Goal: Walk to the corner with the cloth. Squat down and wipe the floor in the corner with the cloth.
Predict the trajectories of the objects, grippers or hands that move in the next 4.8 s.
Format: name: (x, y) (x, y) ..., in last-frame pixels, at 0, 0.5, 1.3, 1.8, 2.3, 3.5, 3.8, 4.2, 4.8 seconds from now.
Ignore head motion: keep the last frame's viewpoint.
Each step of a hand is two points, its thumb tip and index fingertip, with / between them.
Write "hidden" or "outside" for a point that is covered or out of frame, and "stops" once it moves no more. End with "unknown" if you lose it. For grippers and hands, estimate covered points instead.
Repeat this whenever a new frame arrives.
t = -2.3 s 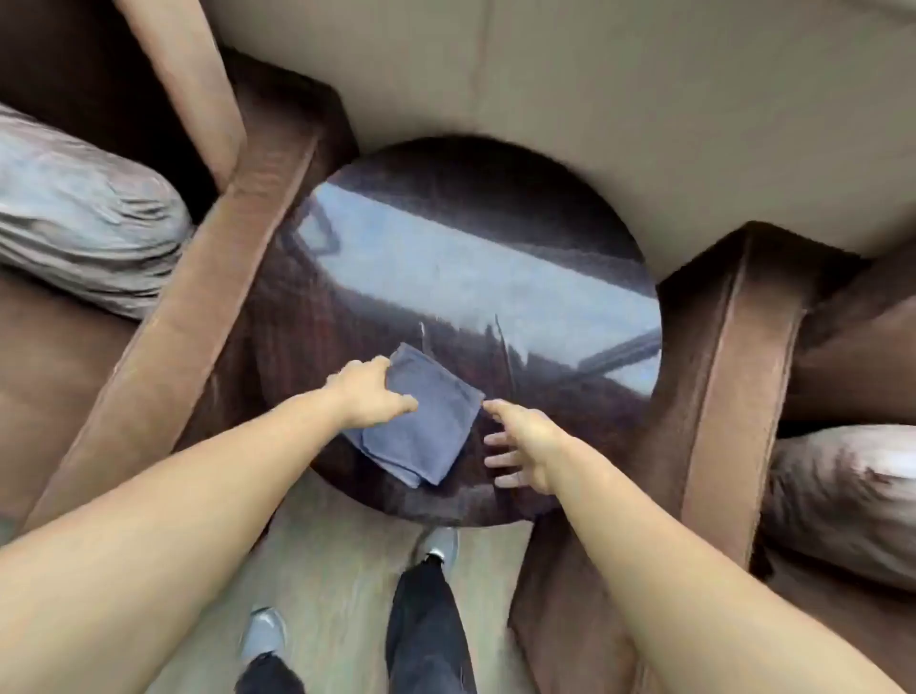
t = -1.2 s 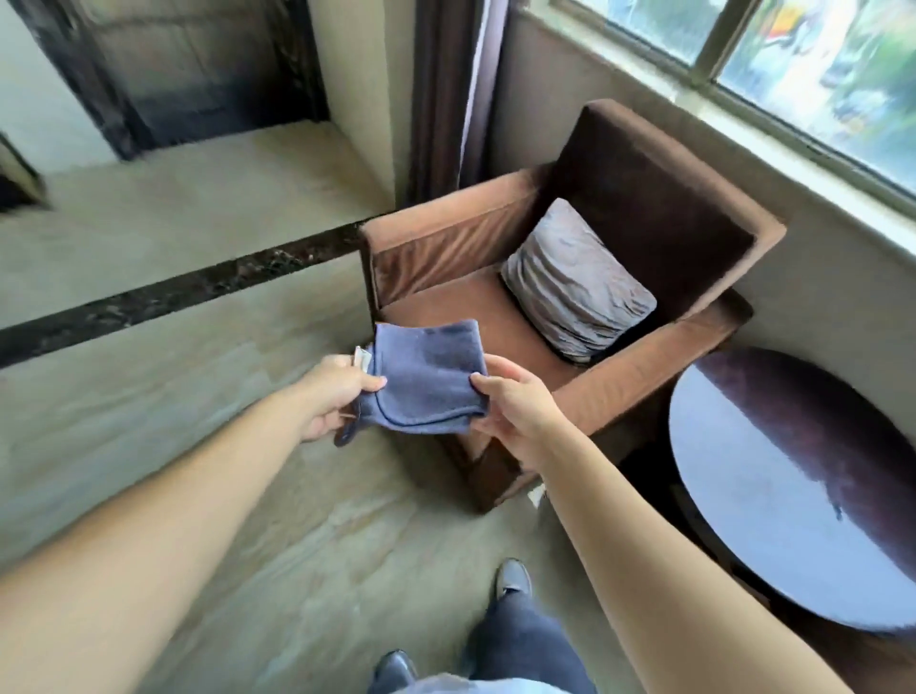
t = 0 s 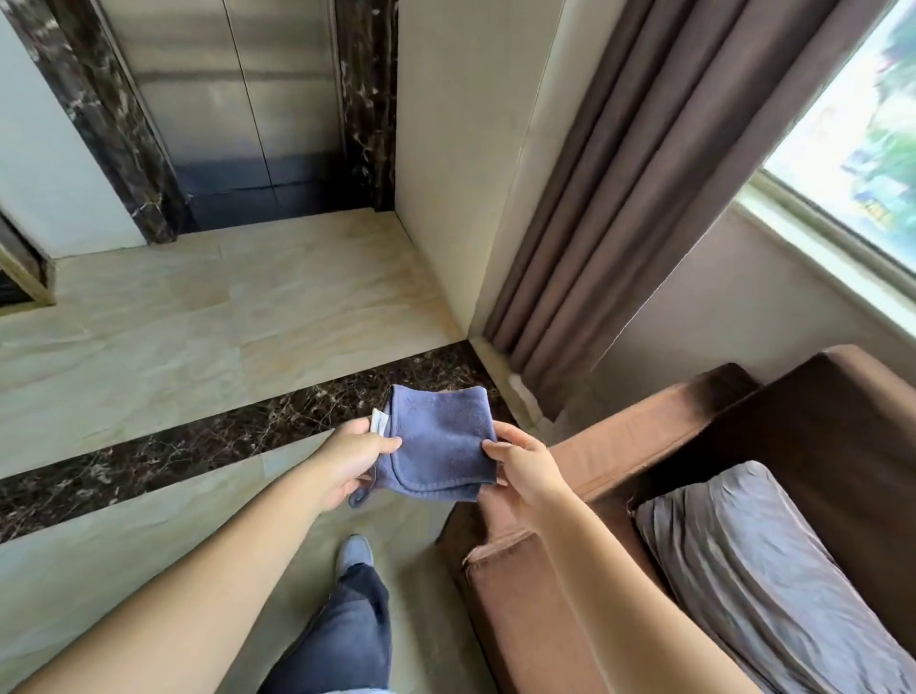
folded blue-gray cloth: (438, 441) (444, 262) (438, 320) (419, 279) (423, 302) (396, 244) (393, 236) (386, 226) (382, 223)
left hand: (397, 443)/(401, 436) (421, 260)/(417, 263) (426, 324)/(423, 325) (402, 286)/(392, 275) (397, 281)/(386, 271) (374, 249)/(363, 242) (374, 250)/(363, 244) (374, 250)/(363, 246) (350, 219)/(336, 213)
right hand: (483, 451)/(468, 428) (475, 264)/(466, 256) (433, 324)/(436, 317) (410, 281)/(412, 272) (411, 305)/(415, 299) (385, 248)/(388, 239) (384, 242)/(384, 232) (376, 230)/(377, 222) (374, 229)/(373, 219)

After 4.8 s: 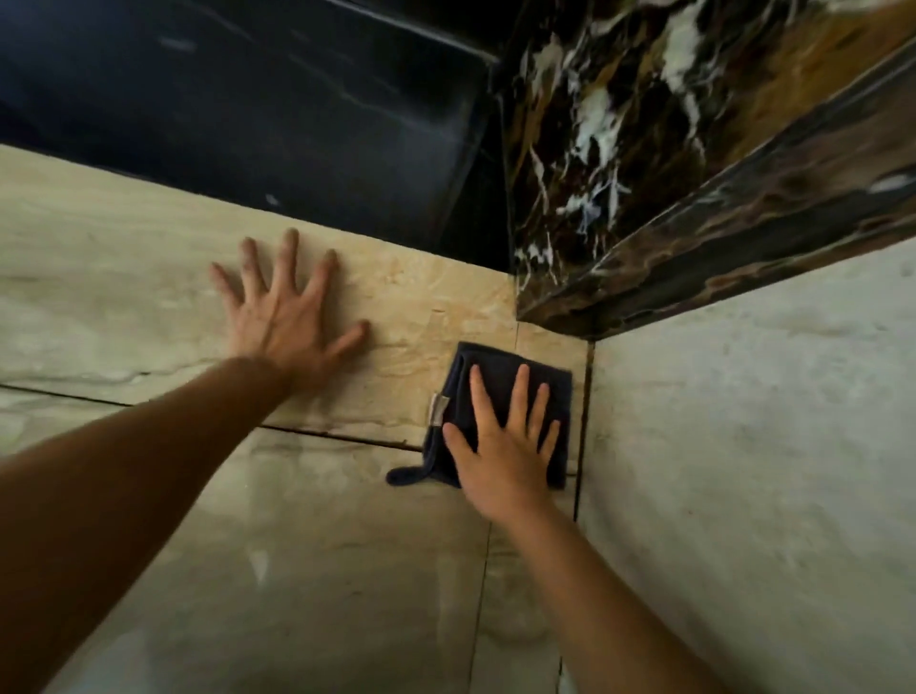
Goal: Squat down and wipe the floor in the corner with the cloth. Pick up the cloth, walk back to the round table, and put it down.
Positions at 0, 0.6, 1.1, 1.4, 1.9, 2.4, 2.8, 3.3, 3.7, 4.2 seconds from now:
folded blue-gray cloth: (501, 416) (412, 220) (408, 75) (425, 188) (484, 475) (434, 317) (521, 439) (505, 536) (432, 529) hidden
left hand: (369, 322)/(328, 242) (311, 275)/(280, 228) (311, 276)/(281, 232) (308, 265)/(275, 210) (313, 267)/(276, 209) (318, 274)/(279, 216) (439, 431)/(432, 399) (473, 522)/(469, 472) (409, 513)/(405, 495) unknown
right hand: (445, 424)/(476, 365) (360, 238)/(380, 178) (352, 82)/(377, 45) (375, 205)/(390, 153) (422, 502)/(440, 428) (376, 334)/(395, 277) (463, 436)/(501, 389) (499, 568)/(538, 519) (476, 553)/(481, 541) unknown

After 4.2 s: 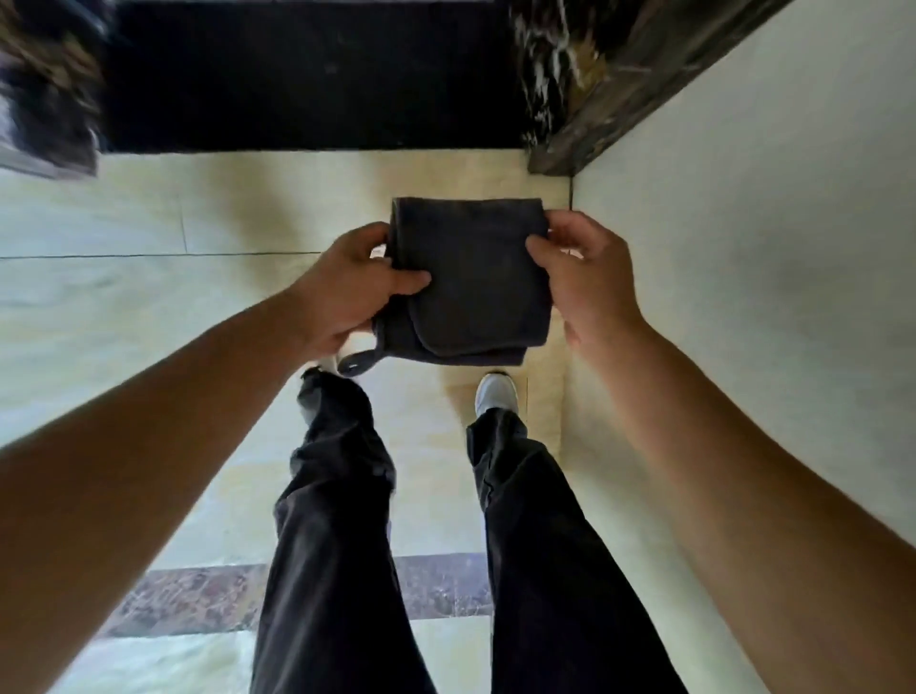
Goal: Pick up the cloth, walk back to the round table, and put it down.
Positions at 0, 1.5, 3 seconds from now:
folded blue-gray cloth: (467, 279) outside outside
left hand: (428, 278)/(433, 249) outside outside

